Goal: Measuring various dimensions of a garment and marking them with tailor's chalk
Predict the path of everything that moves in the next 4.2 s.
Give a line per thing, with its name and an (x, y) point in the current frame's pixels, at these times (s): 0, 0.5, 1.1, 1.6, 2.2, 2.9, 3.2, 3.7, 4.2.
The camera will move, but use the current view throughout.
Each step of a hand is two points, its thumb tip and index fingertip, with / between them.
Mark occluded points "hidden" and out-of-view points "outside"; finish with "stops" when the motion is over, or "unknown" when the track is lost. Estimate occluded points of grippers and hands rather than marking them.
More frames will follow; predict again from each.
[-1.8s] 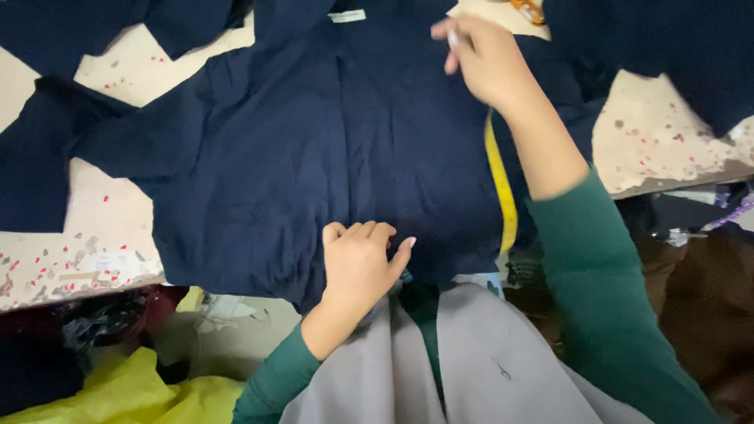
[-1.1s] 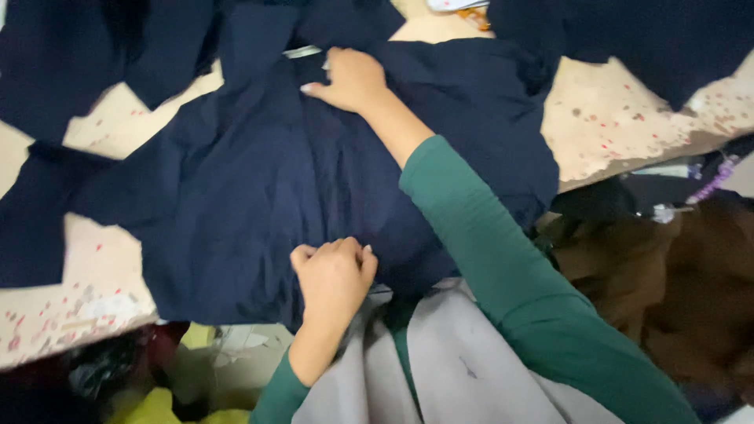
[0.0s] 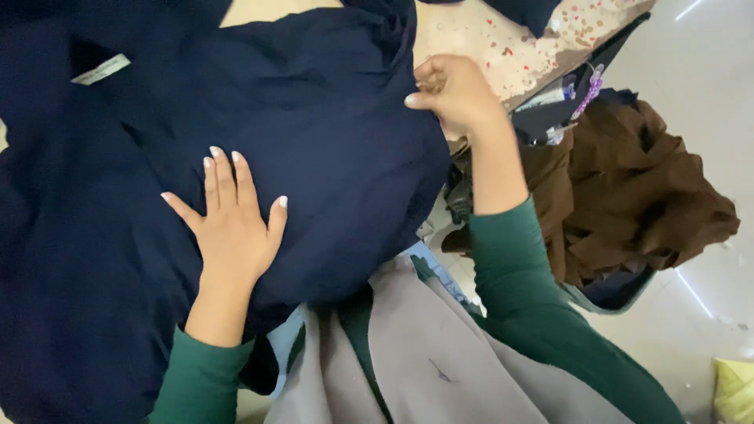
navy blue long-sleeved shirt: (177, 200) (180, 194) (172, 186) (169, 209) (170, 218) (161, 231) (162, 233) (152, 241) (182, 221)
multicolored measuring tape: hidden hidden (464, 171) (455, 154) (433, 158) (399, 164) hidden hidden hidden
left hand: (280, 197)/(235, 154) (282, 195)/(235, 154) (281, 197)/(233, 154) (278, 201)/(229, 158) (284, 207)/(224, 167) (239, 302)/(222, 300) (220, 327)/(203, 318) (188, 326)/(184, 334) (243, 280)/(237, 281)
right hand: (408, 97)/(419, 83) (401, 100)/(410, 73) (430, 131)/(468, 124) (398, 96)/(431, 93) (418, 83)/(432, 60) (293, 58)/(282, 50) (113, 84)/(134, 73) unknown

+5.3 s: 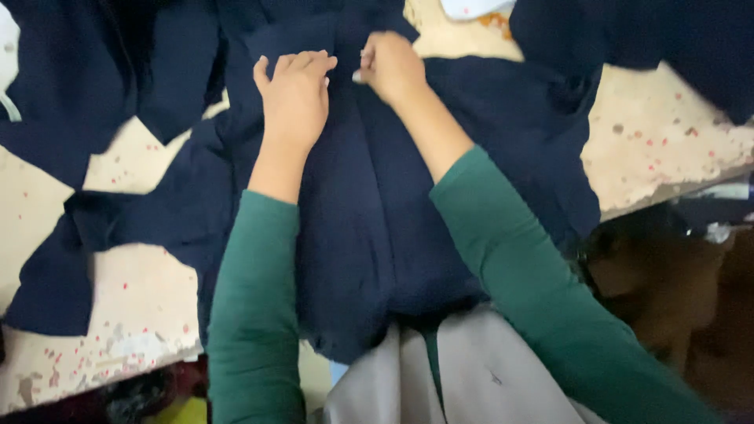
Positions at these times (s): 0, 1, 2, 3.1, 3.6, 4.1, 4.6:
navy blue long-sleeved shirt: (371, 188) (367, 176) (389, 169) (394, 175) (369, 216) (336, 201) (365, 180)
multicolored measuring tape: hidden hidden (487, 209) (500, 225) (476, 245) (379, 185) (375, 186)
left hand: (320, 85)/(335, 65) (335, 85)/(337, 76) (363, 126)/(349, 90) (382, 171)/(353, 97) (387, 204)/(368, 138) (227, 234)/(216, 254) (201, 256)/(180, 262)
right hand: (358, 76)/(368, 65) (353, 69)/(367, 64) (397, 227)/(389, 225) (414, 242)/(403, 243) (388, 186)/(371, 189) (367, 193)/(357, 178) (366, 187)/(363, 180)

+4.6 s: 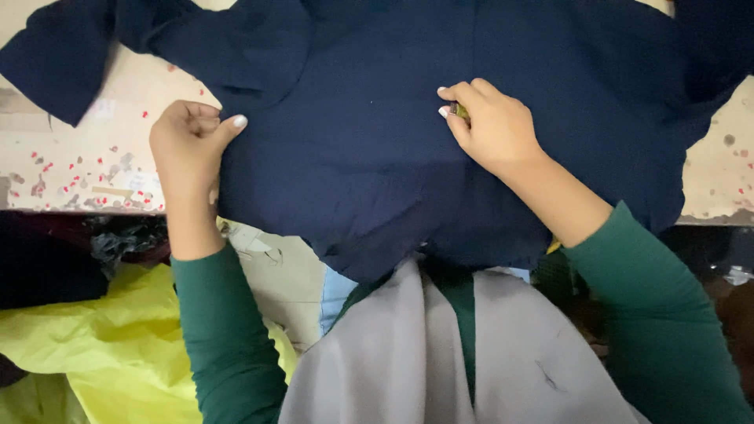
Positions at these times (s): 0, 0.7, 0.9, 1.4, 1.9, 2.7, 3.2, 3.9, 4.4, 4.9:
navy blue long-sleeved shirt: (454, 100) (451, 87) (460, 87) (466, 82) (458, 112) (465, 106) (453, 97) stops
multicolored measuring tape: (461, 112) (447, 112) (447, 111) (447, 114) (564, 200) (351, 189) (353, 191) (460, 135) stops
left hand: (237, 118)/(211, 116) (241, 121)/(215, 101) (225, 120)/(197, 111) (217, 127)/(209, 115) (228, 124)/(218, 114) (231, 126)/(220, 123) (236, 126)/(220, 122) (206, 122)/(204, 122) (204, 124)/(190, 119) (210, 123)/(197, 116)
right hand: (451, 109)/(448, 100) (450, 114)/(443, 94) (451, 114)/(448, 97) (449, 115)/(449, 98) (517, 81)/(505, 67) (226, 129)/(231, 131) (257, 129)/(257, 111) (714, 153)/(720, 150) (709, 158)/(718, 157) (712, 159)/(717, 158)

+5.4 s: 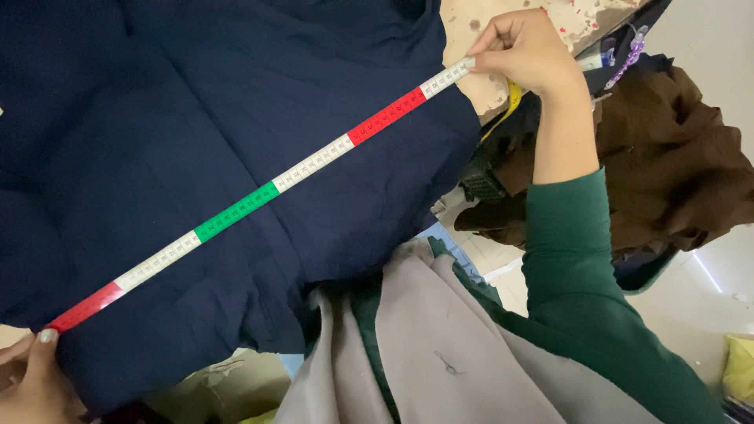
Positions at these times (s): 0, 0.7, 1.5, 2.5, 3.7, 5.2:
navy blue long-sleeved shirt: (238, 153) (238, 153) (238, 153) (251, 172) (267, 158) (256, 159)
multicolored measuring tape: (276, 187) (276, 183) (268, 320) (325, 154) (156, 288) (170, 263)
left hand: (47, 334)/(32, 334) (52, 329)/(35, 337) (166, 364)/(180, 376) (51, 355)/(40, 351) (71, 338)/(107, 279) (150, 374)/(158, 372)
right hand: (469, 61)/(472, 59) (470, 54)/(473, 51) (331, 281)/(312, 251) (317, 161)/(297, 129) (132, 310)/(130, 312) (141, 283)/(153, 291)

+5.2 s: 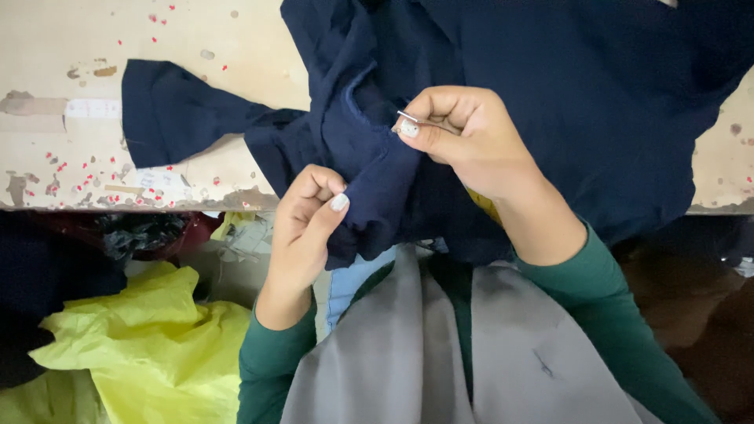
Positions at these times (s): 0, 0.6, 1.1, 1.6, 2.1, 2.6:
navy blue long-sleeved shirt: (483, 100) (484, 103) (494, 107) (507, 103) (509, 102) (499, 96)
multicolored measuring tape: (430, 122) (424, 134) (429, 154) (444, 139) (456, 133) hidden
left hand: (335, 195)/(339, 198) (362, 211)/(353, 195) (381, 176)/(402, 187) (402, 180)/(393, 172) (408, 189)/(387, 156) (411, 168)/(399, 128)
right hand: (399, 122)/(397, 135) (391, 137)/(392, 142) (403, 160)/(417, 168) (414, 141)/(429, 172) (419, 150)/(428, 165) (465, 129)/(499, 107)

